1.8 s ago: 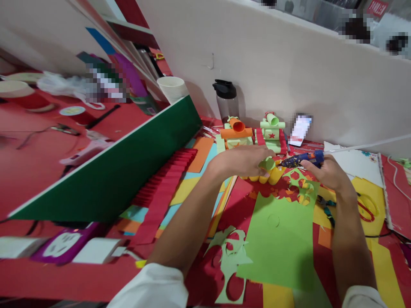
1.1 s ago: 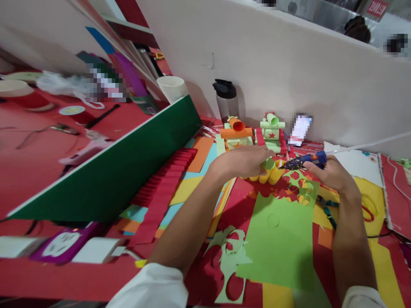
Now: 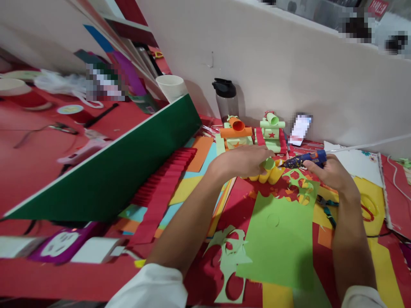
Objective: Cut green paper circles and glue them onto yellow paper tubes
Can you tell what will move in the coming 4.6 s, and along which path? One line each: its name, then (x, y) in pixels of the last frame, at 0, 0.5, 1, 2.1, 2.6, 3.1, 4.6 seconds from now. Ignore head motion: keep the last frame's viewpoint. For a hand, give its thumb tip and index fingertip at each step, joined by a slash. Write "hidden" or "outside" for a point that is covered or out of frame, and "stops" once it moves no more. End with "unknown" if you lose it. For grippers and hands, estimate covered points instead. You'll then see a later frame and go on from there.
blue hot glue gun: (308, 160) (312, 160) (318, 157) (312, 156) (312, 159) (315, 156) (320, 145)
small green paper circle: (274, 220) (274, 220) (274, 220) (274, 220) (274, 220) (274, 220) (276, 208)
right hand: (302, 161)/(307, 169) (305, 162)/(316, 172) (311, 158)/(320, 170) (306, 156)/(312, 166) (305, 161)/(317, 171) (309, 157)/(318, 168) (304, 155)/(308, 150)

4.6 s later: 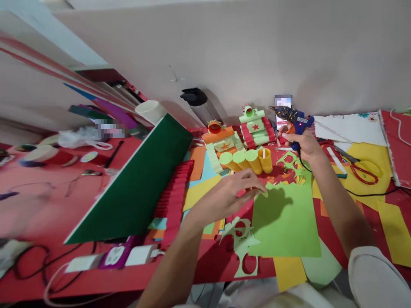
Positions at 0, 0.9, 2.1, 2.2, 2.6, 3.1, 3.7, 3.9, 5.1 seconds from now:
blue hot glue gun: (295, 121) (292, 124) (292, 124) (293, 124) (292, 124) (291, 124) (292, 125) (292, 124) (279, 134)
small green paper circle: (263, 192) (260, 148) (263, 151) stops
left hand: (256, 189)/(266, 195) (262, 144)/(260, 144) (265, 146)/(260, 149) (265, 147)/(261, 149) (265, 148)/(260, 150) (266, 149)/(262, 151) (263, 144)/(261, 146) (259, 148)/(261, 148) (263, 176)/(270, 160)
right hand: (281, 136)/(287, 130) (277, 137)/(281, 133) (277, 137)/(281, 134) (277, 137)/(281, 134) (277, 137)/(282, 134) (278, 137)/(282, 134) (278, 137)/(282, 134) (278, 138)/(281, 134) (266, 149)/(267, 143)

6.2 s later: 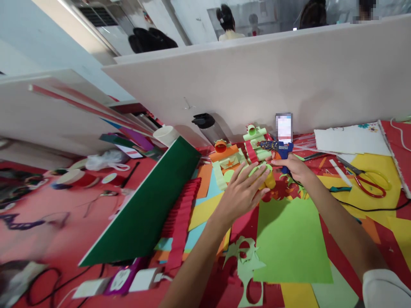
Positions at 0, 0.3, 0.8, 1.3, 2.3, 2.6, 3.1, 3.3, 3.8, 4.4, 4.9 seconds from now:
blue hot glue gun: (281, 150) (280, 150) (280, 149) (285, 148) (342, 149) (335, 161) (333, 165) stops
small green paper circle: (268, 169) (268, 169) (268, 169) (274, 178) (283, 191) hidden hidden hidden hidden hidden hidden
row of yellow paper tubes: (256, 180) (256, 180) (256, 180) (249, 181) (262, 191) (278, 193) (279, 192) (279, 192) (271, 185) (267, 184) (267, 184)
left hand: (267, 189)/(273, 170) (259, 184)/(263, 165) (264, 187)/(270, 167) (266, 185)/(270, 166) (243, 192)/(245, 180) (249, 200)/(255, 196) (259, 189)/(256, 180) (264, 189)/(257, 176) (257, 184)/(253, 174) (252, 188)/(249, 174) (253, 191)/(253, 183)
right hand: (268, 165)/(270, 159) (269, 165)/(270, 160) (269, 164)/(270, 158) (272, 160)/(275, 154) (339, 161)/(352, 163) (336, 168)/(346, 167) (310, 173)/(315, 169) (290, 191)/(291, 181) (284, 185)/(285, 170) (279, 170)/(275, 164) (277, 170)/(270, 164)

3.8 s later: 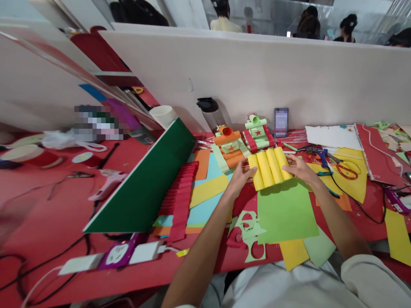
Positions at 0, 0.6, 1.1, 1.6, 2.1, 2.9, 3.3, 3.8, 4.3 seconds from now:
row of yellow paper tubes: (270, 168) (266, 167) (266, 167) (263, 166) (261, 165) (264, 168) stops
orange and green paper tank: (230, 148) (230, 148) (230, 148) (230, 148) (230, 148) (230, 148) (231, 145) (234, 136) (235, 133)
left hand: (258, 166)/(251, 159) (253, 169)/(248, 159) (254, 172)/(251, 168) (250, 174)/(249, 169) (249, 171)/(249, 171) (220, 157)/(215, 158) (218, 159)/(217, 160) (213, 158)/(215, 154) unknown
right hand: (281, 167)/(281, 157) (276, 157)/(271, 152) (273, 158)/(267, 153) (282, 135)/(278, 132) (284, 132)/(281, 131) (264, 162)/(262, 162) (226, 168)/(216, 163) (226, 156)/(215, 149) (224, 150)/(215, 143)

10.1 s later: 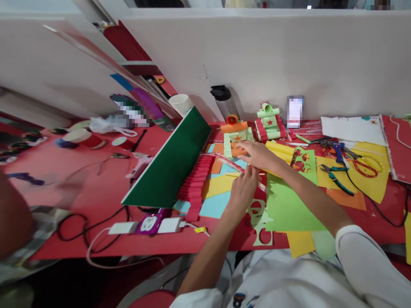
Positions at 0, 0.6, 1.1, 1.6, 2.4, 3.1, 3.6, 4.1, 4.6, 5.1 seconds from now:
bunch of wrapped chopsticks: (239, 169) (261, 173) (274, 174) (276, 164) (287, 162) (228, 179) (234, 183) (238, 184) (243, 180) (243, 180)
single wrapped chopstick pair: hidden hidden hidden hidden hidden hidden hidden (228, 163) (278, 159) (282, 161)
left hand: (249, 179)/(255, 171) (260, 192)/(280, 184) (273, 185)/(279, 186) (271, 172)/(265, 166) (213, 171)/(216, 167) (218, 156)/(214, 155) (227, 161)/(225, 158) (228, 154)/(225, 149) (285, 156)/(283, 158) (260, 140)/(263, 147)
right hand: (238, 157)/(233, 150) (262, 168)/(260, 166) (264, 167)/(266, 170) (272, 162)/(274, 164) (282, 150)/(286, 155) (237, 177)/(242, 181) (225, 172)/(226, 167) (234, 167)/(232, 169) (283, 170)/(284, 178) (302, 176)/(302, 184)

